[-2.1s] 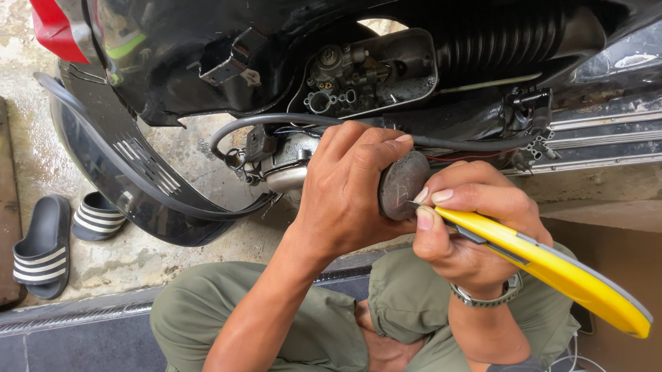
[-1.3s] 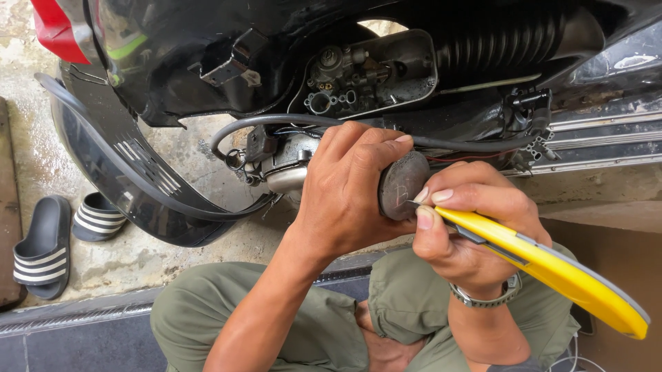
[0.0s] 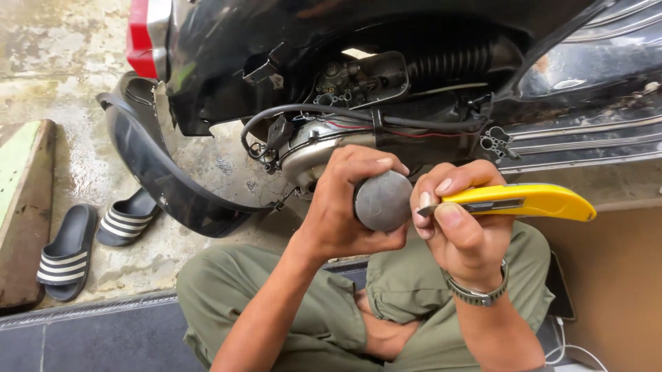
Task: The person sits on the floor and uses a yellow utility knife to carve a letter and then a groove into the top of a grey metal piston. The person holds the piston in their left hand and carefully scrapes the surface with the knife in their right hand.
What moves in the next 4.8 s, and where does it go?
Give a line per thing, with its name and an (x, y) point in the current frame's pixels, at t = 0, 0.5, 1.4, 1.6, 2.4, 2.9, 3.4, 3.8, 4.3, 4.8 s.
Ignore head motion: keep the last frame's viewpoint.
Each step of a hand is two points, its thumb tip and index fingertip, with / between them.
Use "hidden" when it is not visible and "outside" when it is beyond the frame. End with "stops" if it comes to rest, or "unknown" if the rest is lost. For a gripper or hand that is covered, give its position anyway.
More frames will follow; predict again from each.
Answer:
grey metal piston: (383, 202) (379, 288) (371, 320) (368, 314) (357, 313) (347, 291) (344, 291) (351, 295) stops
yellow utility knife: (509, 202) (496, 262) (487, 327) (486, 332) (454, 318) (432, 302) (424, 310) (425, 320) (420, 335) (414, 334)
left hand: (409, 214)/(387, 167) (413, 325)/(379, 260) (398, 333)/(373, 292) (395, 332)/(369, 286) (332, 305)/(380, 264) (319, 274)/(360, 252) (320, 270)/(361, 259) (325, 271)/(359, 260) stops
right hand: (444, 207)/(447, 195) (442, 273)/(442, 256) (419, 305)/(421, 293) (419, 308)/(426, 300) (402, 304)/(407, 284) (378, 287)/(386, 275) (366, 285)/(380, 277) (360, 288)/(378, 275) (363, 295)/(376, 282) (355, 300)/(372, 287)

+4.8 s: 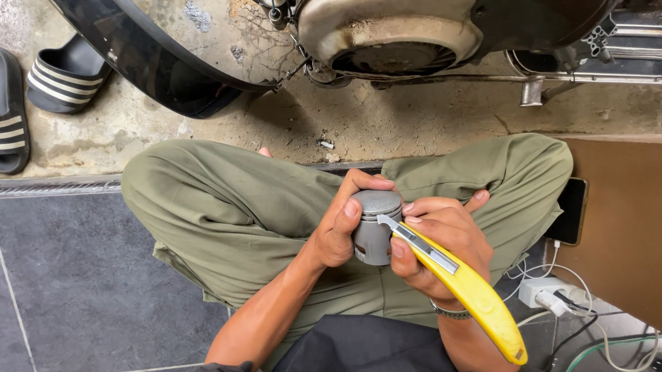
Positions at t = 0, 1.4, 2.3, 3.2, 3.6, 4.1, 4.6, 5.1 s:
grey metal piston: (374, 228) (373, 222) (367, 218) (364, 211) stops
yellow utility knife: (461, 279) (457, 271) (437, 270) (432, 259) (426, 261) (424, 260) (433, 260) (424, 260)
left hand: (350, 202)/(387, 188) (354, 207)/(384, 182) (348, 190)/(383, 179) (334, 179)/(375, 178) (334, 179)/(375, 178) (337, 178)/(376, 176) stops
right hand: (389, 235)/(411, 221) (388, 224)/(411, 216) (375, 227)/(396, 215) (374, 215)/(395, 210) (369, 217)/(391, 212) (370, 215)/(389, 211) (376, 214)/(394, 212) (369, 217)/(389, 213)

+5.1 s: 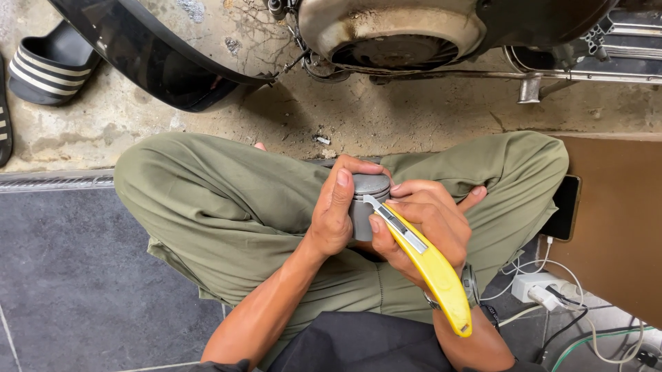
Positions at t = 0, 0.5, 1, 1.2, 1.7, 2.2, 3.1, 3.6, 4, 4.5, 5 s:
yellow utility knife: (427, 257) (441, 265) (431, 262) (440, 263) (439, 262) (432, 261) (436, 254) (441, 254) (440, 256) stops
right hand: (371, 213)/(391, 209) (384, 212)/(399, 211) (373, 215)/(393, 211) (380, 215)/(399, 211) (380, 212)/(397, 209) (375, 215)/(394, 211) (378, 207)/(398, 206) (384, 204)/(402, 206) (384, 208)/(401, 208) stops

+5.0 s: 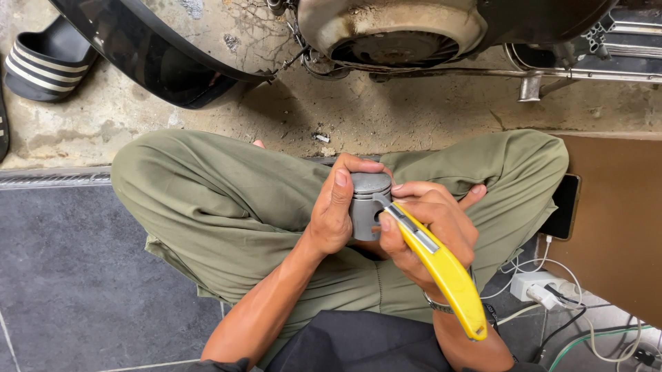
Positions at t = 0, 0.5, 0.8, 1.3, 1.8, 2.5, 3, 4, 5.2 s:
yellow utility knife: (439, 257) (446, 257) (446, 259) (436, 264) (446, 261) (463, 254) (460, 245) (440, 256) (437, 253)
right hand: (380, 210)/(398, 209) (388, 207)/(403, 208) (383, 208)/(401, 208) (378, 214)/(397, 212) (385, 211)/(402, 208) (401, 212)/(411, 209) (401, 210)/(411, 208) (393, 208)/(407, 207) (387, 208)/(400, 209)

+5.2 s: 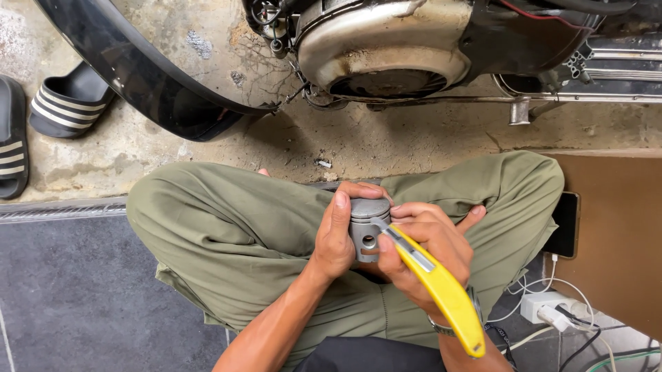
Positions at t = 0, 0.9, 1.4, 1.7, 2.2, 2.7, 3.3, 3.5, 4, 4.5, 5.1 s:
yellow utility knife: (435, 277) (439, 283) (437, 284) (437, 285) (437, 289) (439, 290) (438, 291) (429, 292) (428, 293) (441, 289) (457, 277)
left hand: (341, 196)/(375, 200) (337, 197)/(377, 202) (335, 196)/(375, 201) (336, 197)/(376, 204) (335, 197)/(378, 205) (350, 215)/(373, 208) (353, 212)/(374, 207) (352, 211)/(378, 207) (353, 210)/(379, 207) (353, 210)/(380, 209) (339, 205)/(380, 203)

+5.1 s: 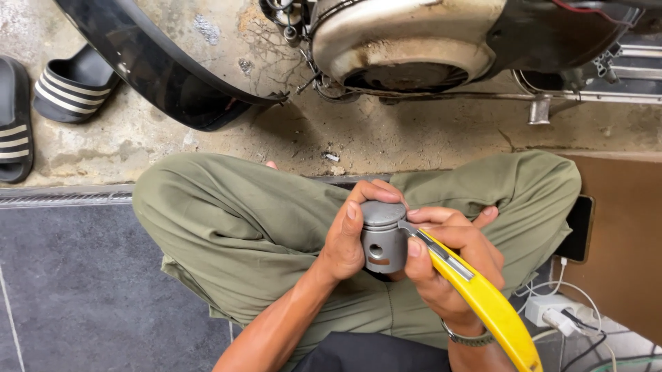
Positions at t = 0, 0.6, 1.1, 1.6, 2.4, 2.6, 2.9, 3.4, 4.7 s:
yellow utility knife: (476, 286) (470, 283) (445, 283) (454, 289) (465, 293) (462, 295) (463, 298) (456, 297) (457, 302)
left hand: (353, 206)/(395, 204) (355, 212)/(393, 200) (368, 198)/(400, 197) (362, 199)/(396, 202) (356, 203)/(394, 206) (357, 204)/(392, 207) (352, 212)/(393, 208) (367, 215)/(387, 213) (366, 208)/(391, 216)
right hand: (414, 237)/(425, 238) (412, 237)/(424, 238) (399, 235)/(412, 233) (409, 235)/(418, 242) (410, 242)/(421, 245) (405, 245)/(419, 247) (405, 246)/(419, 248) (402, 247)/(415, 252) (405, 249)/(413, 252)

